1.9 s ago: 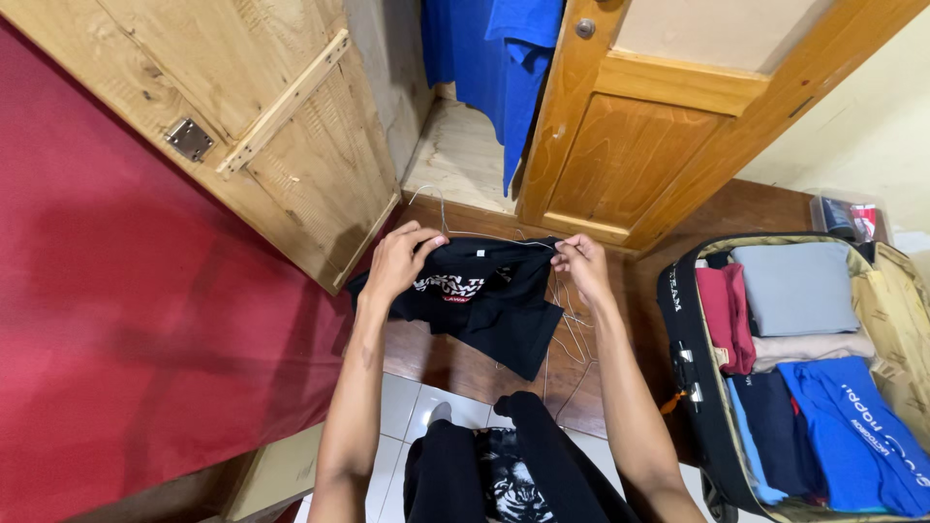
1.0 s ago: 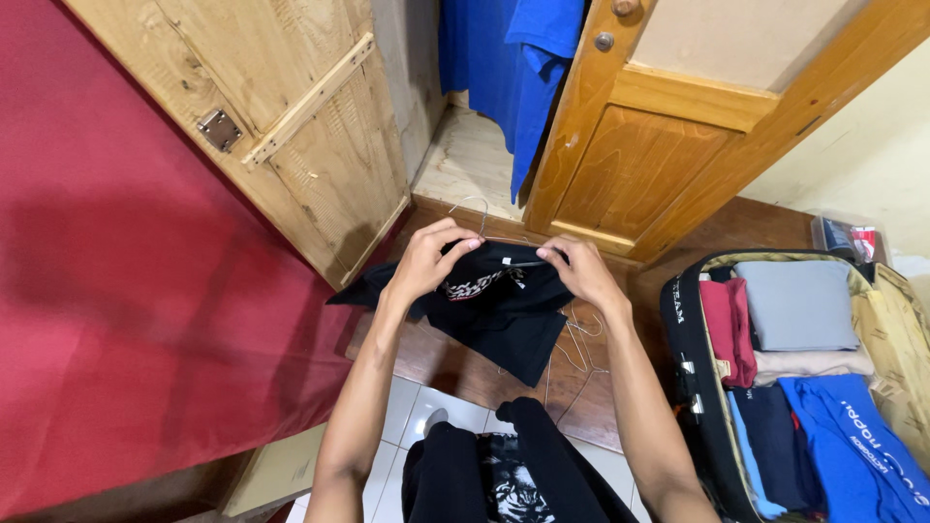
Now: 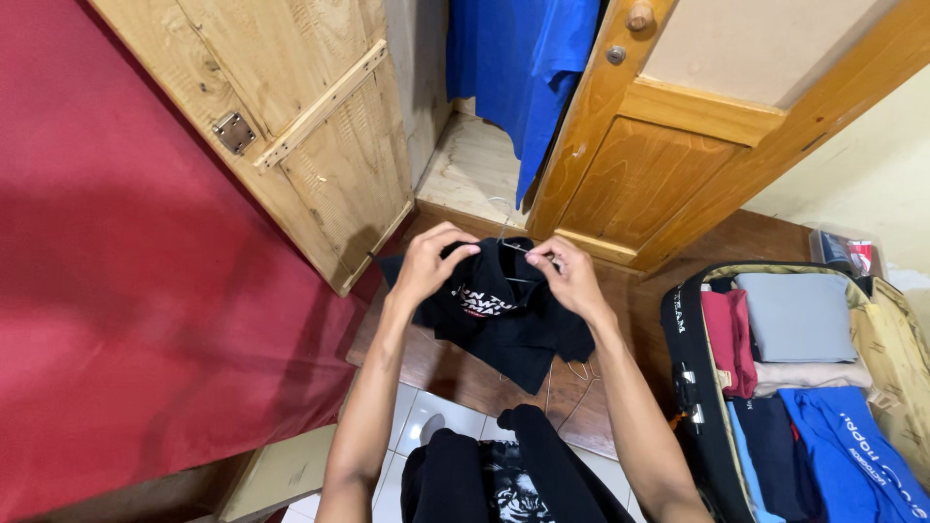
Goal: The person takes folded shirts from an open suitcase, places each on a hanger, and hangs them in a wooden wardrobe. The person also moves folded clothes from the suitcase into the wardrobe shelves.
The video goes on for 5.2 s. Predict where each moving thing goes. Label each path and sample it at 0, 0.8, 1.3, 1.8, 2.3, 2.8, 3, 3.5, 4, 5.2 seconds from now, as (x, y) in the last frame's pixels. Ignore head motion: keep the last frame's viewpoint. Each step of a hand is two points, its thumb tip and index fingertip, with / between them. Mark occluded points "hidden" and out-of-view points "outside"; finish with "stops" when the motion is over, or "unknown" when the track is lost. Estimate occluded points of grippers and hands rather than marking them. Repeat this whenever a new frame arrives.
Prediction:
black printed T-shirt: (497, 311) (497, 298) (503, 277) (524, 232) (548, 160) (551, 102) (544, 69) (544, 9) outside (514, 59)
thin wire hanger: (504, 237) (512, 204) (520, 157) (556, 70) outside outside outside outside outside hidden
left hand: (475, 249)/(472, 240) (439, 220)/(436, 213) (422, 179)/(420, 174) (451, 91)/(452, 82) (525, 19)/outside outside outside outside outside (528, 248)/(532, 243)
right hand: (530, 258)/(530, 257) (561, 243)/(564, 244) (583, 216)/(590, 214) (653, 155)/(657, 158) (691, 24)/(700, 29) outside outside outside outside (565, 247)/(567, 246)

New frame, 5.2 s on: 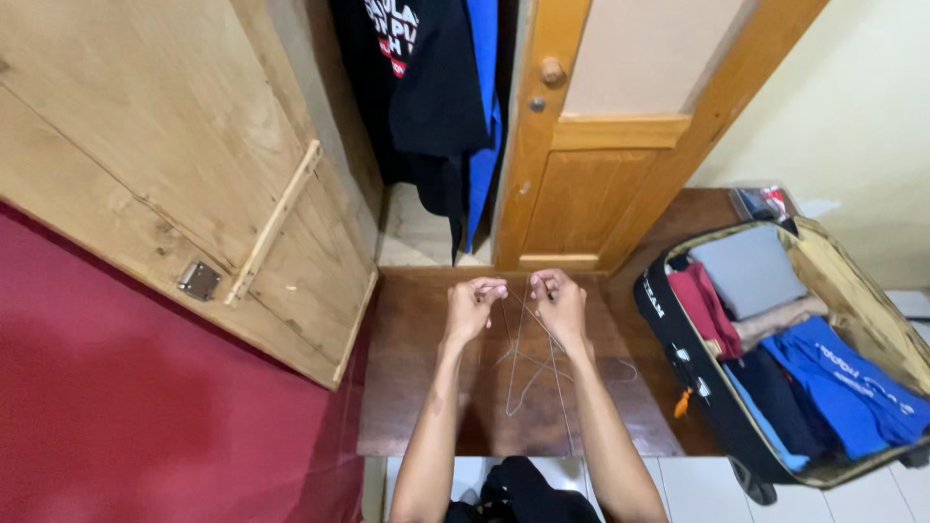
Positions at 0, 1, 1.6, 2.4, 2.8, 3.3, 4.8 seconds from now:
maroon polo shirt: (703, 307) (703, 307) (716, 306) (752, 303) (739, 295) (613, 314) (588, 330)
left hand: (500, 289)/(502, 282) (721, 383)/(721, 369) (718, 361)/(724, 347) (739, 346)/(741, 314) (677, 318)/(674, 297) (607, 325)/(578, 320) (579, 312)/(551, 287)
right hand: (534, 278)/(535, 276) (760, 401)/(758, 400) (715, 374)/(729, 345) (756, 328)/(756, 324) (734, 319)/(728, 307) (657, 303)/(627, 292) (581, 313)/(566, 292)

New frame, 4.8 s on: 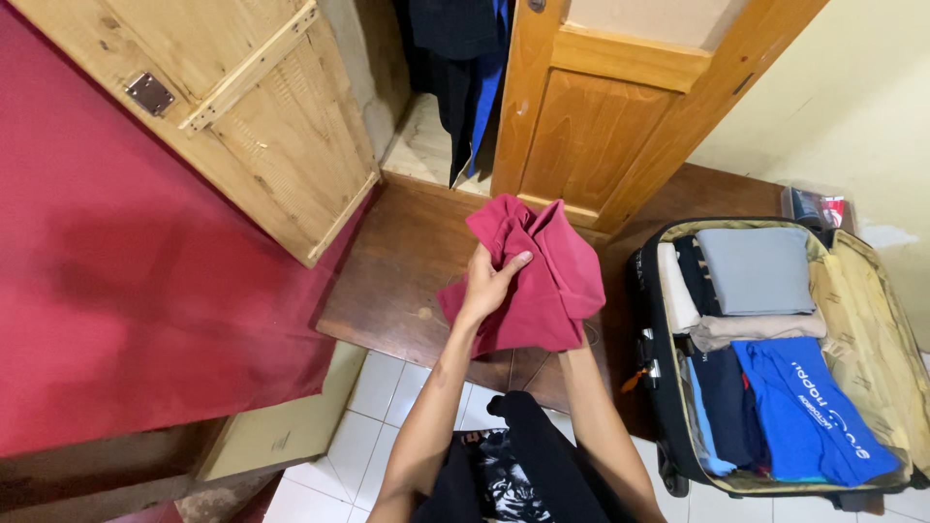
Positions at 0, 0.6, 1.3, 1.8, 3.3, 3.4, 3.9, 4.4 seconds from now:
maroon polo shirt: (535, 276) (563, 265) (514, 268) (491, 294) (419, 272) (424, 273) (441, 280) (439, 286)
left hand: (528, 254)/(510, 224) (580, 244)/(564, 205) (527, 210)/(532, 209) (495, 261)/(507, 219) (446, 275)/(410, 242) (448, 266)/(414, 248) (445, 263)/(439, 261) (438, 283)/(426, 282)
right hand: (534, 258)/(531, 237) (592, 265)/(597, 251) (543, 276)/(544, 266) (496, 241)/(504, 234) (474, 280)/(475, 278) (475, 288)/(480, 288) (544, 293)/(541, 289) (513, 301)/(507, 295)

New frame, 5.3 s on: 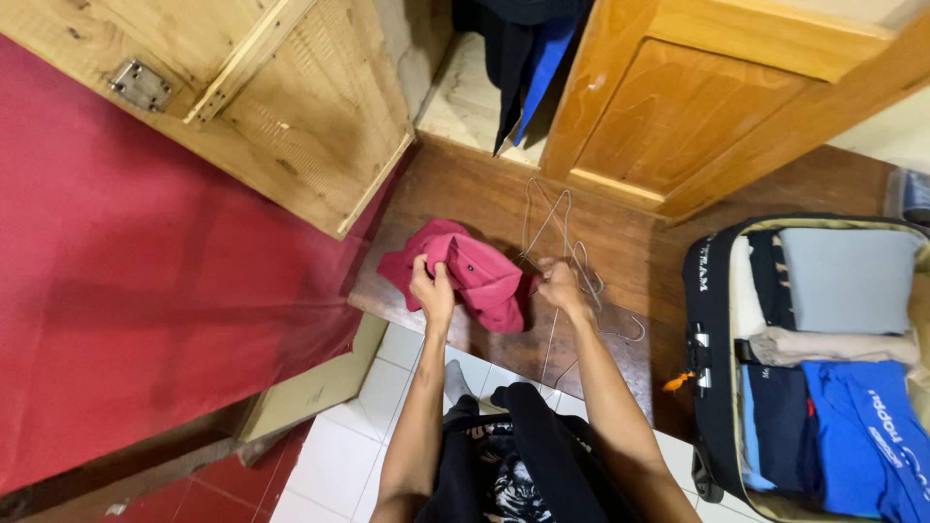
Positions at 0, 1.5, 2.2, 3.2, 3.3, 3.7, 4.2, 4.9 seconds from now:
maroon polo shirt: (465, 276) (478, 274) (475, 283) (460, 267) (460, 262) (468, 281) (470, 290) (474, 293)
thin wire hanger: (559, 261) (565, 256) (554, 262) (543, 261) (546, 258) (561, 249) (575, 254) (576, 253)
left hand: (437, 263)/(434, 255) (443, 213)/(431, 191) (468, 224)/(461, 204) (522, 252)/(518, 237) (530, 258)/(526, 241) (515, 245)/(511, 221) (493, 253)/(466, 237) (489, 250)/(489, 244)
right hand: (538, 278)/(538, 259) (575, 245)/(564, 250) (559, 250)/(553, 251) (544, 250)/(535, 254) (540, 245)/(533, 256) (556, 239)/(550, 249) (578, 240)/(566, 245) (577, 244)/(567, 248)

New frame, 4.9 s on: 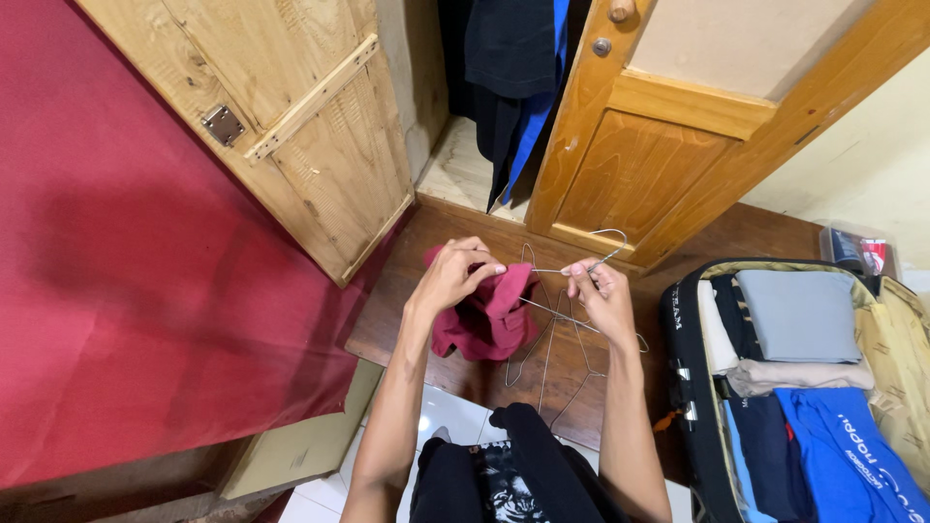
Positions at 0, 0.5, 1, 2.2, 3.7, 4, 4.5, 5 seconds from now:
maroon polo shirt: (487, 308) (478, 307) (472, 299) (467, 297) (471, 292) (474, 295) (477, 295) (490, 281)
thin wire hanger: (574, 273) (555, 273) (503, 235) (463, 247) (463, 251) (478, 262) (497, 246) (518, 214)
left hand: (500, 269)/(500, 265) (535, 280)/(533, 268) (493, 243)/(487, 233) (458, 242)/(461, 241) (456, 248)/(455, 246) (481, 262)/(480, 259) (498, 246)/(502, 243) (533, 215)/(534, 205)
right hand: (574, 267)/(565, 272) (551, 261)/(555, 253) (527, 273)/(540, 281) (520, 279)/(517, 262) (552, 254)/(549, 242) (571, 254)/(571, 239) (540, 258)/(549, 249) (576, 278)/(582, 273)

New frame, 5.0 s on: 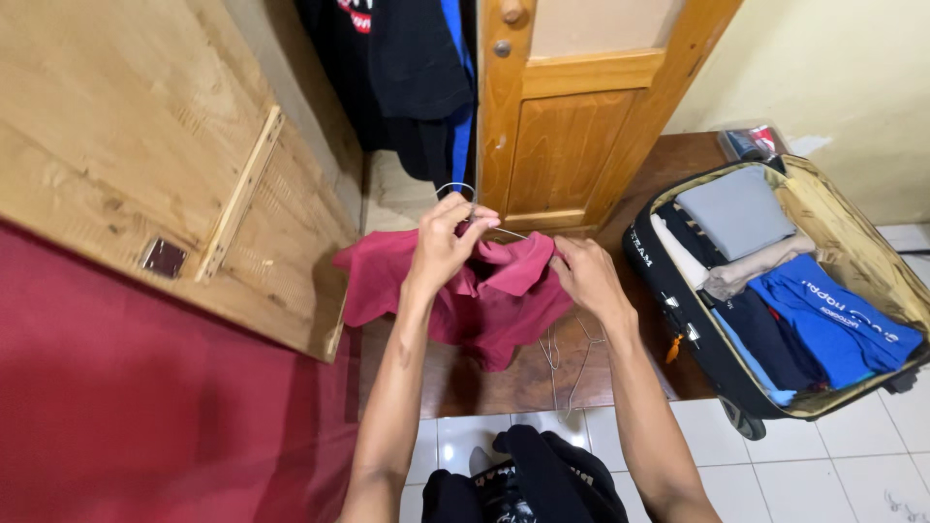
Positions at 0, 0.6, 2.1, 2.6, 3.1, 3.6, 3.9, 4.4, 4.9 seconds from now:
maroon polo shirt: (477, 295) (512, 241) (339, 29) outside outside outside outside outside outside
thin wire hanger: (477, 224) (505, 148) outside outside outside outside outside outside outside
left hand: (493, 220)/(491, 210) (452, 174)/(451, 170) outside outside outside outside outside outside (453, 51)/(455, 31)
right hand: (549, 259)/(553, 253) (592, 194)/(589, 183) outside outside outside outside outside outside (471, 55)/(484, 40)

